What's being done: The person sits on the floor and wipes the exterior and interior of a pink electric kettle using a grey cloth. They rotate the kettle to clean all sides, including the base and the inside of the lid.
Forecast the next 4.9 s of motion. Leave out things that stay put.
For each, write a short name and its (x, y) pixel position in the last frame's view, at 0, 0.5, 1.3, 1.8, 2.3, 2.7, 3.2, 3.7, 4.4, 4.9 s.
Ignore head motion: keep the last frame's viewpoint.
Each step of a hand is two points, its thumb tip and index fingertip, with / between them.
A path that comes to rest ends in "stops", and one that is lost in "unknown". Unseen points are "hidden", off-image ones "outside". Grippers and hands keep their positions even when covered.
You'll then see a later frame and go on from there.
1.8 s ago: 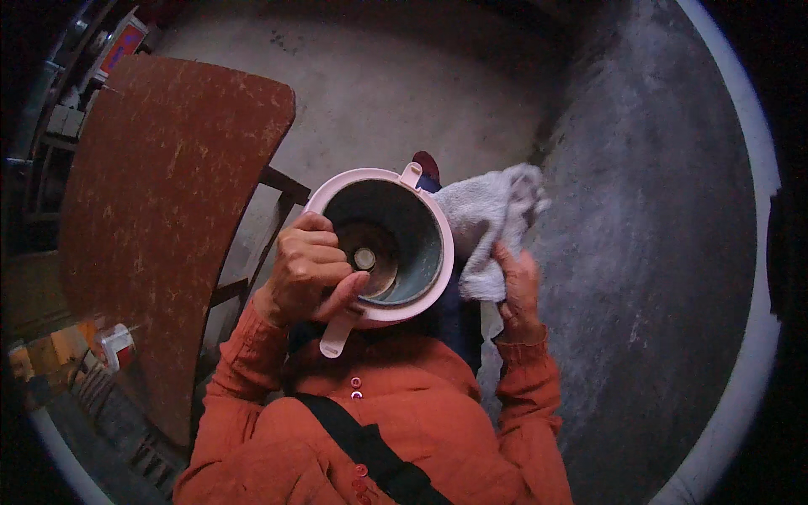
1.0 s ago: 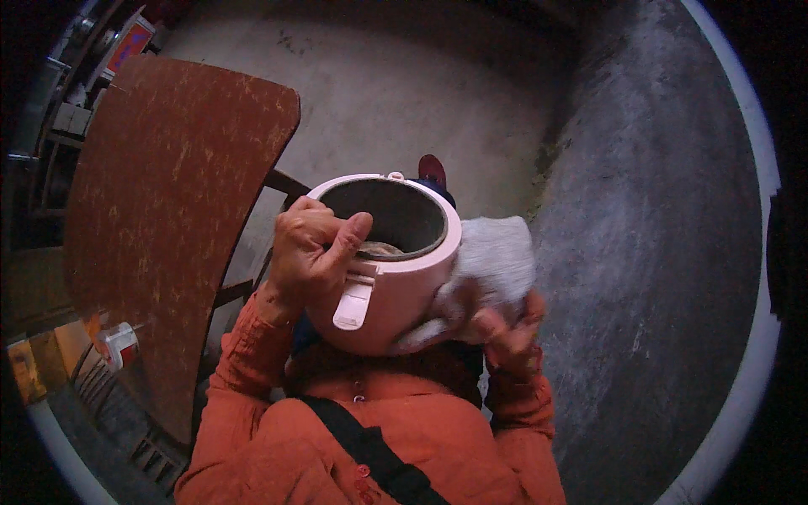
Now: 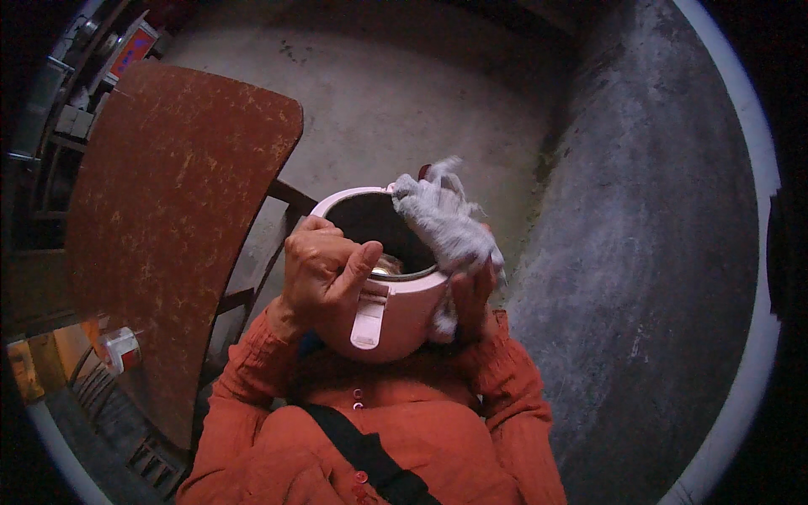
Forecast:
grey cloth: (448, 230) (446, 229) (442, 215) (450, 227) (459, 225) (457, 229) (554, 237) (462, 214) (456, 220) (451, 215)
left hand: (377, 243)/(345, 276) (377, 250)/(356, 275) (317, 203)/(334, 228) (416, 290)/(379, 281) (366, 248)/(344, 268) (426, 299)/(390, 297) (359, 261)/(322, 268) (359, 266)/(337, 267) (357, 272)/(323, 277) (359, 283)/(324, 286)
right hand: (450, 266)/(448, 230) (440, 276)/(444, 244) (437, 256)/(437, 217) (450, 264)/(446, 224) (433, 279)/(443, 236) (433, 273)/(447, 237) (581, 255)/(548, 220) (461, 245)/(460, 205) (451, 249)/(451, 209) (454, 240)/(443, 210)

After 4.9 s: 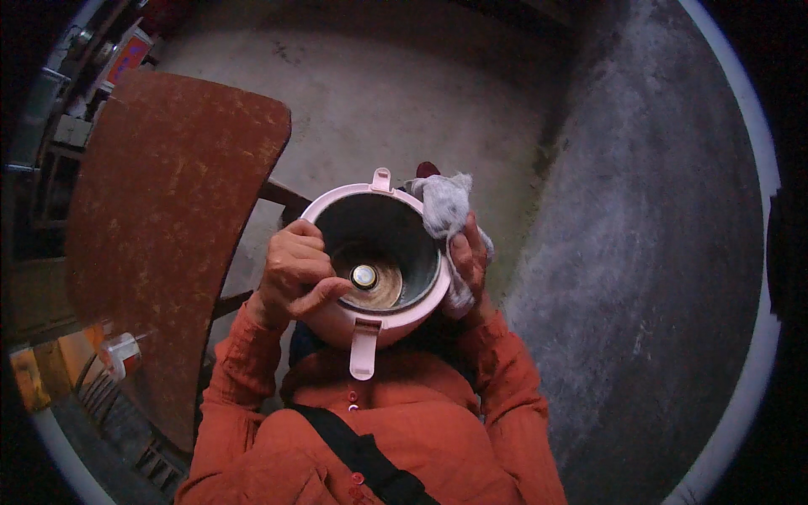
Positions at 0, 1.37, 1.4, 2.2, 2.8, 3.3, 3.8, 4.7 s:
pink electric kettle: (374, 265) (365, 286) (371, 286) (392, 278) (390, 277) stops
grey cloth: (447, 212) (455, 276) (467, 264) hidden hidden (476, 228) (481, 230) (480, 266)
left hand: (353, 285)/(317, 288) (423, 320)/(409, 308) (431, 325)/(421, 311) (485, 279)/(478, 226) (468, 257)/(465, 216) (463, 261)/(462, 215) (458, 259)/(460, 219) (461, 265)/(463, 223)
right hand: (451, 238)/(439, 207) (424, 328)/(401, 307) (433, 337)/(412, 313) (426, 319)/(415, 295) (448, 262)/(433, 243) (427, 282)/(412, 241) (421, 280)/(412, 239) (408, 319)/(389, 279)

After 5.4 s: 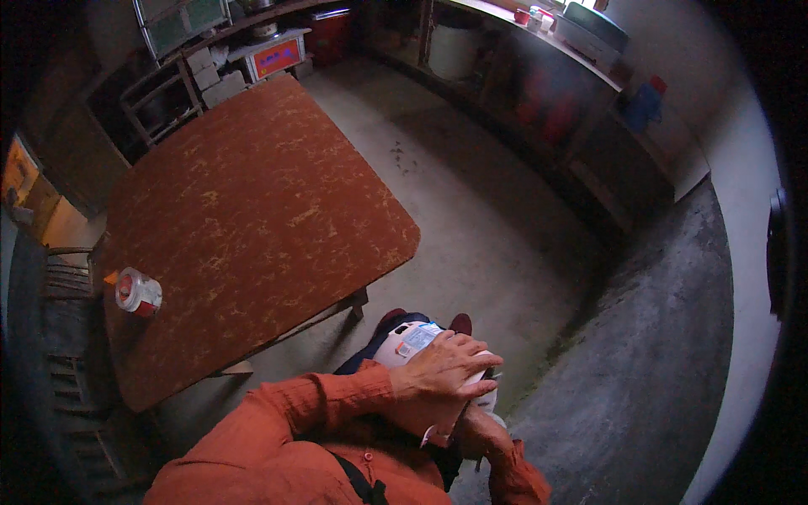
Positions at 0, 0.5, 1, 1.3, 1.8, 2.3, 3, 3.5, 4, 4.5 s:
pink electric kettle: (427, 379) (428, 379) (429, 385) (428, 384) (426, 383) (430, 382) (436, 382) (433, 381) (445, 381) (453, 382)
grey cloth: (487, 401) (505, 373) (498, 397) (462, 422) (484, 370) (497, 350) (496, 350) (466, 416) (479, 412) (494, 402)
left hand: (489, 385)/(498, 359) (491, 372)/(495, 348) (484, 356)/(492, 346) (477, 347)/(481, 341) (470, 343)/(478, 338) (473, 347)/(482, 341) (472, 349)/(481, 344) (473, 344)/(477, 339) (464, 368)/(484, 340) (461, 386)/(443, 380)
right hand: (436, 418)/(431, 388) (449, 391)/(456, 365) (513, 404)/(499, 385) (441, 439)/(462, 409) (463, 395)/(468, 379) (490, 357)/(486, 345) (481, 366)/(473, 354) (437, 443)/(444, 425) (465, 429)/(475, 409) (488, 416)/(482, 400)

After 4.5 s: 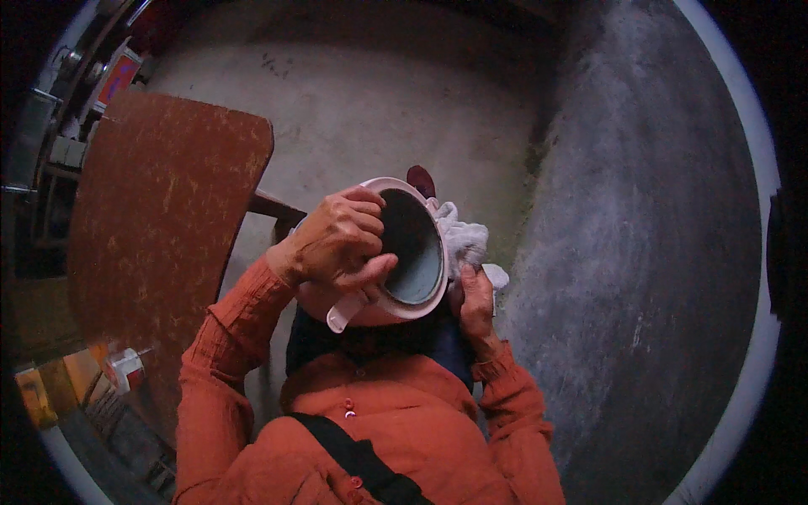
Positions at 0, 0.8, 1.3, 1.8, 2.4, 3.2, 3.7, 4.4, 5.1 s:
pink electric kettle: (376, 256) (363, 280) (358, 274) (359, 292) (367, 280) (352, 271) (364, 272) (366, 262) (350, 270)
grey cloth: (465, 246) (381, 231) (424, 314) (437, 199) (344, 306) (354, 205) (445, 213) (443, 223) (374, 253)
left hand: (387, 257)/(365, 260) (297, 193)/(318, 225) (324, 209)/(330, 228) (320, 242)/(323, 245) (363, 207)/(343, 220) (326, 200)/(331, 193) (337, 193)/(336, 216) (305, 214)/(323, 227) (311, 194)/(323, 228)
right hand: (465, 266)/(452, 250) (414, 219)/(401, 198) (432, 337)/(430, 331) (451, 192)/(450, 187) (381, 324)/(352, 299) (392, 272)/(380, 249) (447, 248)/(452, 212) (452, 242)/(456, 215) (364, 233)/(351, 201)

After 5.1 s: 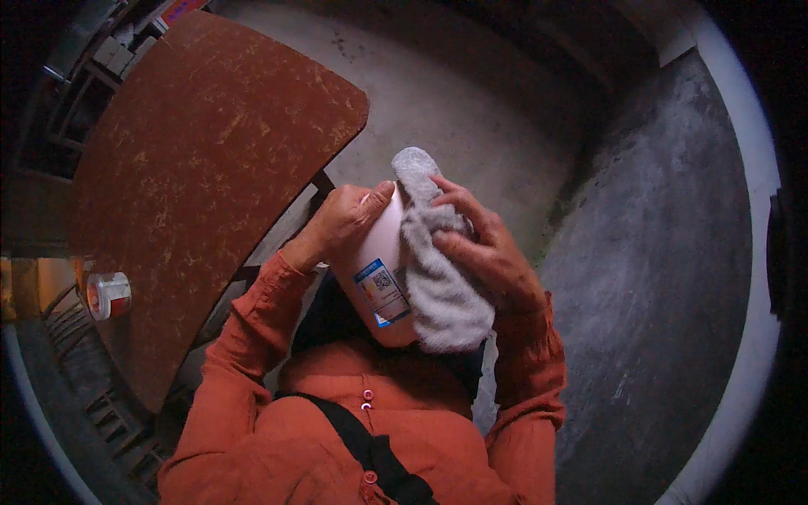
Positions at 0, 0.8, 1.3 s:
grey cloth: (439, 259) (460, 229) (427, 232)
left hand: (388, 184)/(381, 220) (380, 256)/(389, 224) (373, 288)/(391, 225)
right hand: (437, 238)/(430, 205) (469, 181)/(471, 160) (412, 202)/(406, 177)

